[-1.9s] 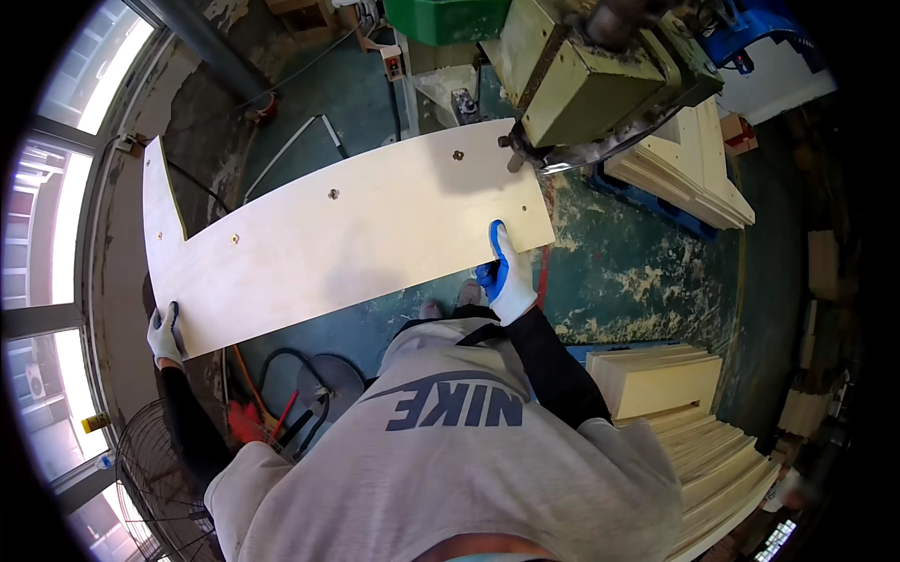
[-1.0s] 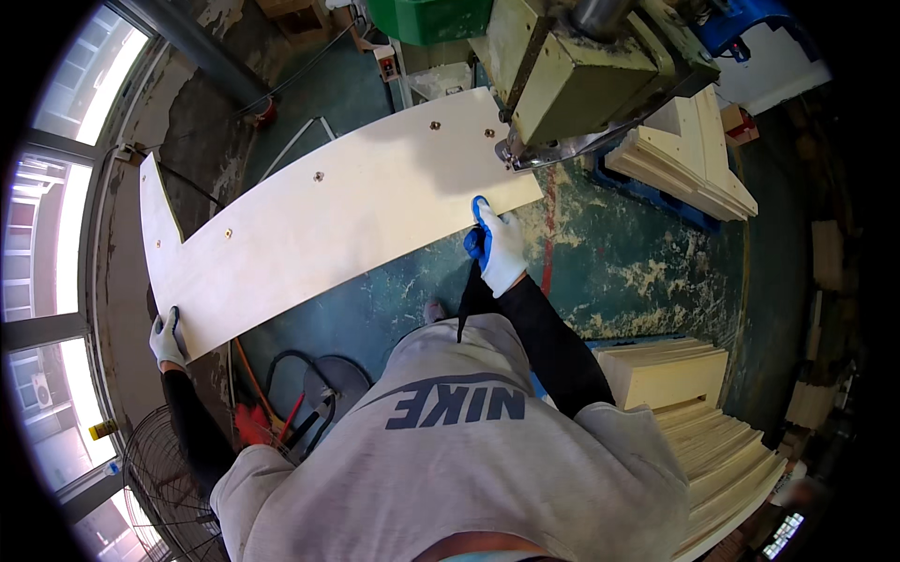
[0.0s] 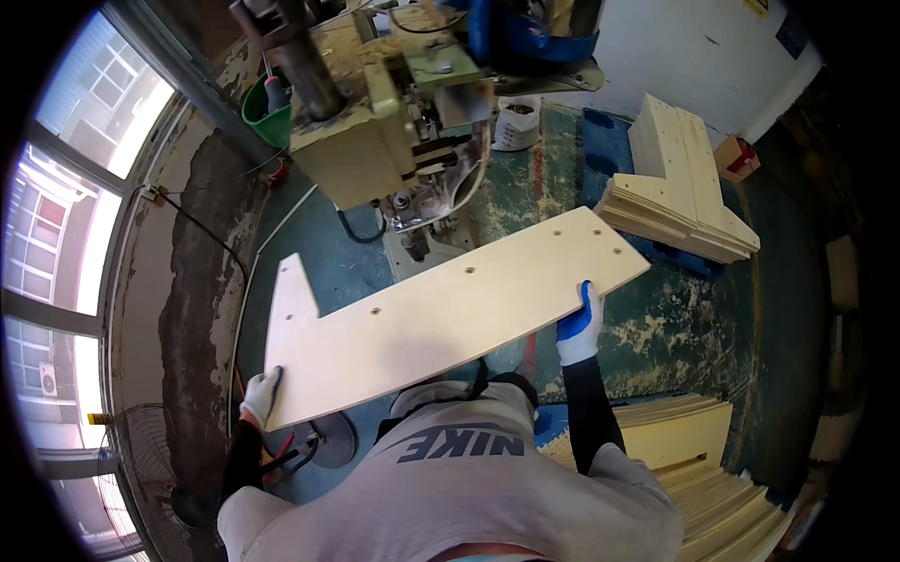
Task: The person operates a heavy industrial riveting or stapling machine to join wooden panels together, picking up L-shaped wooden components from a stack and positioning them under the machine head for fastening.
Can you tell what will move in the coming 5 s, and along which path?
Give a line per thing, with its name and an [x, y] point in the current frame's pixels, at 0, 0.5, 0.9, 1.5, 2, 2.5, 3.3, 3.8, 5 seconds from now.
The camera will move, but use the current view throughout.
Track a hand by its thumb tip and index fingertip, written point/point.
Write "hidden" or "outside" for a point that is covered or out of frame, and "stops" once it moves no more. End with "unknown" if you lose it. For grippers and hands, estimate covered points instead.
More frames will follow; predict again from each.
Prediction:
L-shaped plywood panel: [429, 320] [643, 260] [689, 171] stops
L-shaped plywood panel with knots: [675, 437] [675, 437] [675, 437] [675, 437] [675, 437] [675, 437] [675, 437] [646, 423] [672, 410]
left hand: [282, 365]/[283, 381] [564, 301]/[545, 314] [663, 168]/[653, 165] [668, 182]/[658, 177] [666, 180]/[653, 173] [670, 231]/[658, 233] [671, 425]/[668, 430] [643, 457]/[641, 470] [726, 405]/[718, 406]
right hand: [585, 287]/[583, 270] [646, 269]/[653, 256] [709, 181]/[706, 173] [702, 201]/[704, 201] [715, 210]/[723, 207] [700, 206]/[698, 205] [630, 367]/[621, 367] [616, 426]/[609, 423] [657, 397]/[651, 400]

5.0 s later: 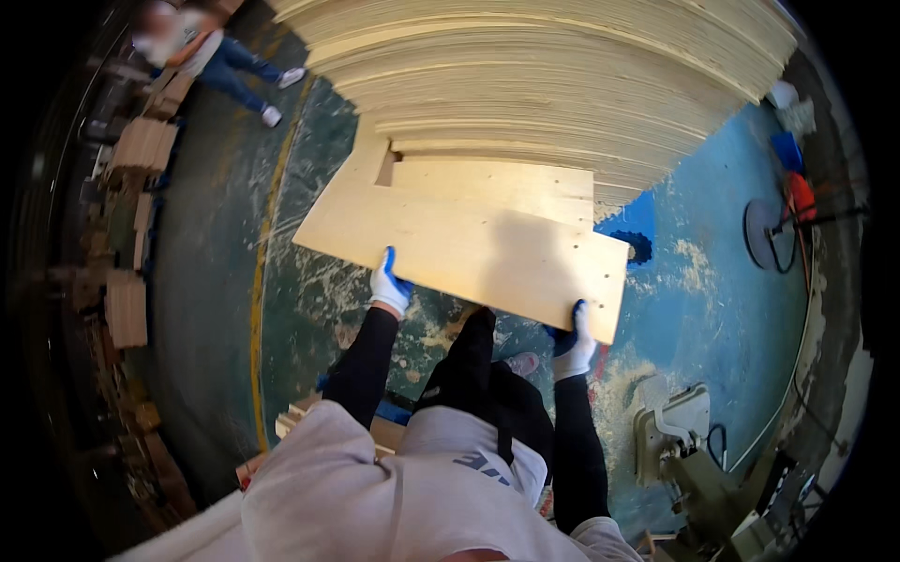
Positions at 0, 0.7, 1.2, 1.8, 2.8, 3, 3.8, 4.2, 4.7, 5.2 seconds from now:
L-shaped plywood panel with knots: [443, 242] [589, 345] [778, 308] [827, 257] [847, 349] [844, 349] [846, 351] [842, 348] [838, 361] [763, 410]
left hand: [389, 250]/[397, 247] [595, 409]/[594, 404] [742, 337]/[738, 340] [807, 277]/[805, 272] [823, 351]/[823, 353] [820, 350]/[820, 351] [821, 353]/[821, 354] [817, 348]/[818, 349] [806, 369]/[804, 368] [750, 413]/[742, 399]
right hand: [584, 308]/[577, 298] [630, 522]/[630, 504] [693, 541]/[689, 545] unknown

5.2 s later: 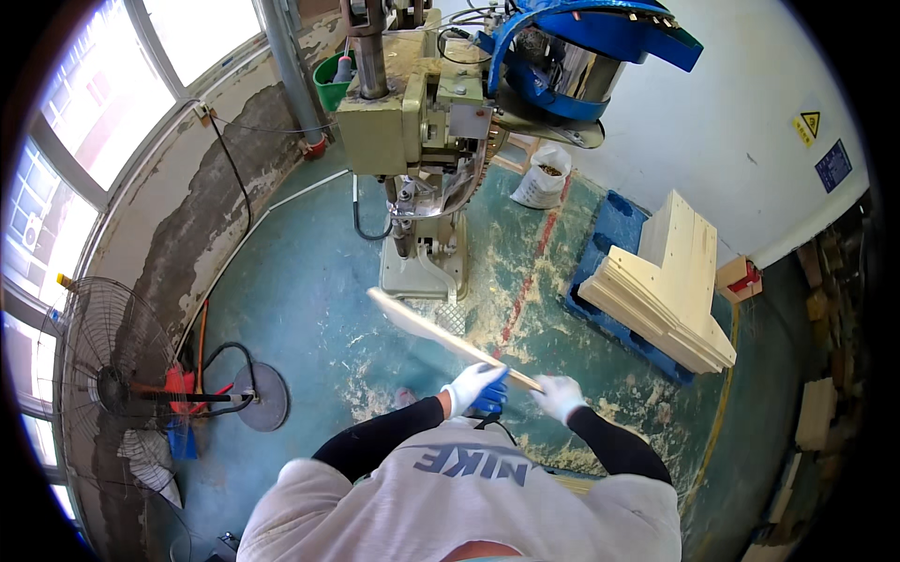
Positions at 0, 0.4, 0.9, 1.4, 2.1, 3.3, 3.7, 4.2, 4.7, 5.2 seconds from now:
L-shaped plywood panel with knots: [464, 348] [667, 320] [579, 338] [494, 309] [498, 284] [504, 286] [531, 285] [530, 286] [530, 287] [540, 275]
left hand: [504, 369]/[501, 379] [484, 379]/[473, 379] [408, 321]/[409, 304] [331, 281]/[327, 263] [343, 245]/[343, 225] [346, 245]/[351, 239] [377, 234]/[379, 229] [362, 251]/[368, 263] [359, 253]/[367, 268] [378, 221]/[386, 235]
right hand: [534, 393]/[537, 384] [647, 394]/[649, 392] [614, 378]/[626, 372] [545, 349]/[537, 335] [545, 326]/[536, 316] [594, 338]/[586, 323] [612, 336]/[604, 324] [604, 339]/[596, 326] [607, 343]/[597, 331] [611, 335]/[604, 321]

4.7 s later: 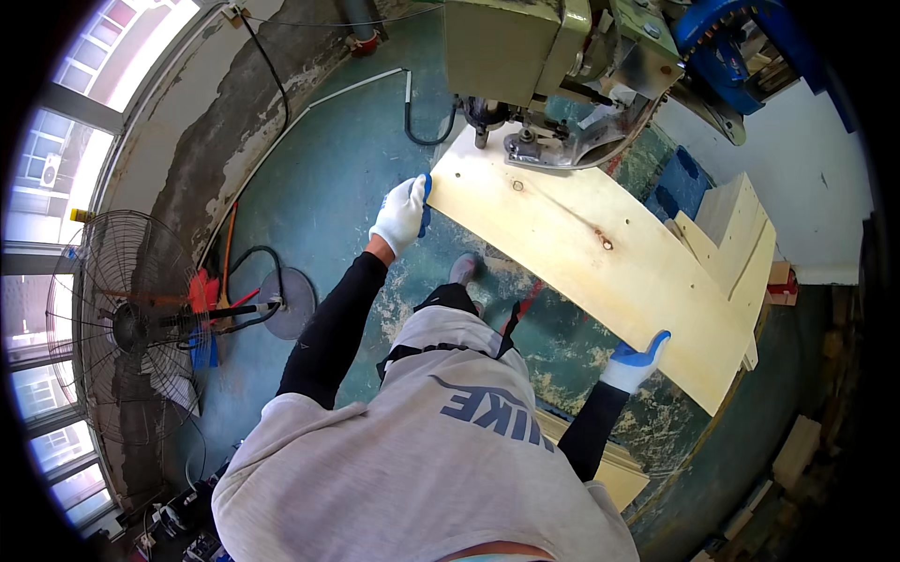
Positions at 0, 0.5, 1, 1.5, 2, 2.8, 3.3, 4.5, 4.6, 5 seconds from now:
L-shaped plywood panel with knots: [616, 259] [628, 248] [624, 245] [611, 255] [493, 231] [486, 212] [481, 204] [435, 173] [435, 173] [441, 164]
left hand: [423, 179]/[430, 195] [450, 143]/[457, 159] [450, 143]/[456, 157] [416, 187]/[424, 203] [300, 157]/[306, 142] [326, 115]/[333, 104] [314, 104]/[324, 94] [356, 163]/[370, 158] [357, 162]/[371, 156] [369, 154]/[384, 148]
right hand: [670, 335]/[662, 317] [675, 327]/[670, 308] [670, 325]/[664, 306] [669, 331]/[663, 312] [568, 299]/[560, 279] [552, 285]/[547, 268] [590, 324]/[586, 303] [497, 249]/[495, 235] [498, 247]/[496, 233] [508, 244]/[506, 229]

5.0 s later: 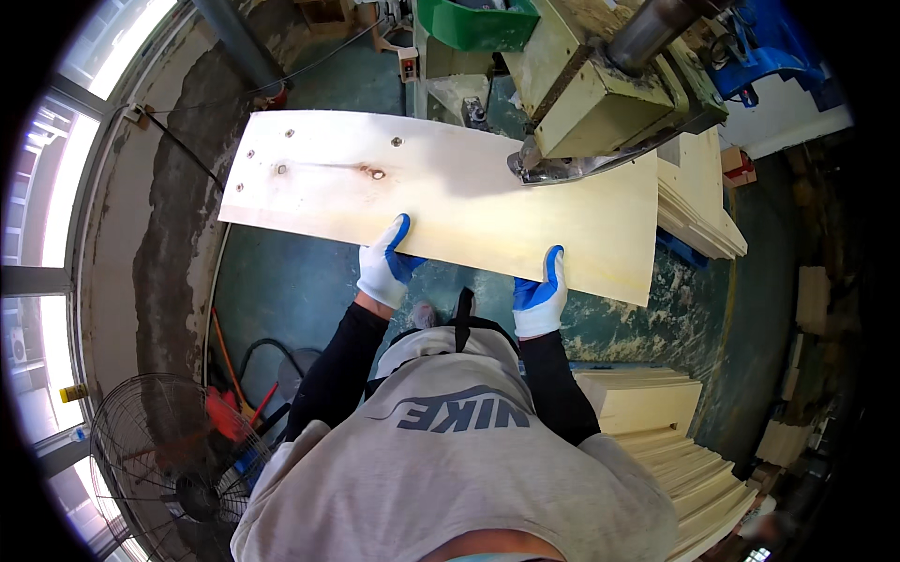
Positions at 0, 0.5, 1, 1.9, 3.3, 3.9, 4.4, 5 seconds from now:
L-shaped plywood panel with knots: [475, 204] [473, 207] [472, 213] [475, 210] [388, 243] [369, 233] [368, 221] [340, 217]
left hand: [401, 219]/[406, 206] [407, 220]/[412, 207] [397, 222]/[399, 206] [438, 241]/[438, 221] [358, 270]/[345, 246] [314, 246]/[302, 228] [376, 274]/[351, 246] [333, 250]/[321, 234]
right hand: [561, 255]/[549, 241] [560, 259]/[544, 246] [650, 295]/[658, 284] [617, 283]/[636, 264] [563, 275]/[556, 271] [521, 241]/[515, 241] [516, 246]/[512, 235] [487, 250]/[482, 239]

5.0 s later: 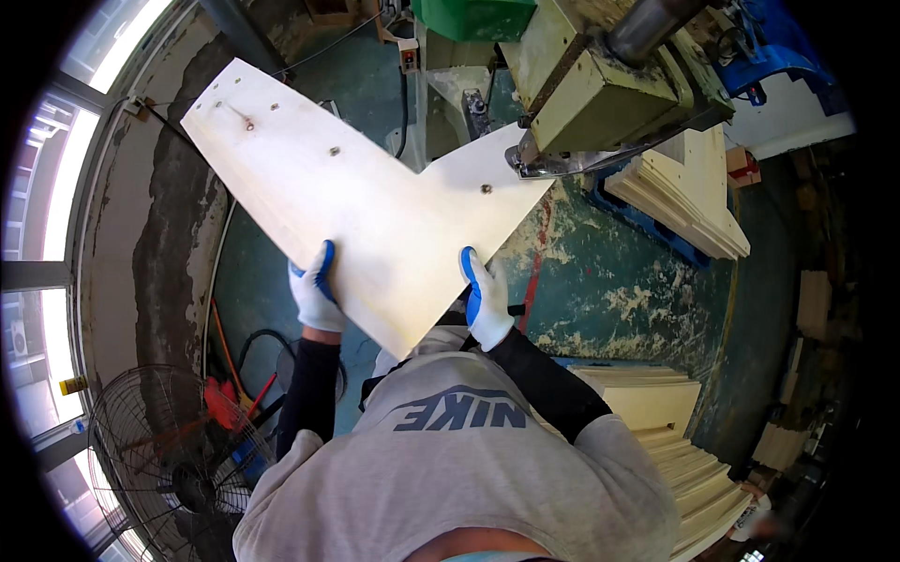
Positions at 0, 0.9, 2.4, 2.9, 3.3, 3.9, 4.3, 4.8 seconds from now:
L-shaped plywood panel with knots: [335, 211] [259, 224] [726, 240] [759, 190] [739, 185] [727, 159] [728, 179] hidden
left hand: [327, 244]/[316, 227] [243, 277]/[237, 260] [659, 238]/[653, 232] [728, 207]/[721, 198] [663, 194]/[658, 193] [702, 232]/[697, 234] [689, 289]/[683, 294] [644, 409]/[640, 422]
right hand: [483, 247]/[478, 235] [464, 220]/[455, 224] [754, 306]/[756, 312] [738, 220]/[737, 223] [727, 214]/[730, 219] [711, 197]/[708, 195] [690, 211]/[686, 211] [650, 341]/[643, 340]

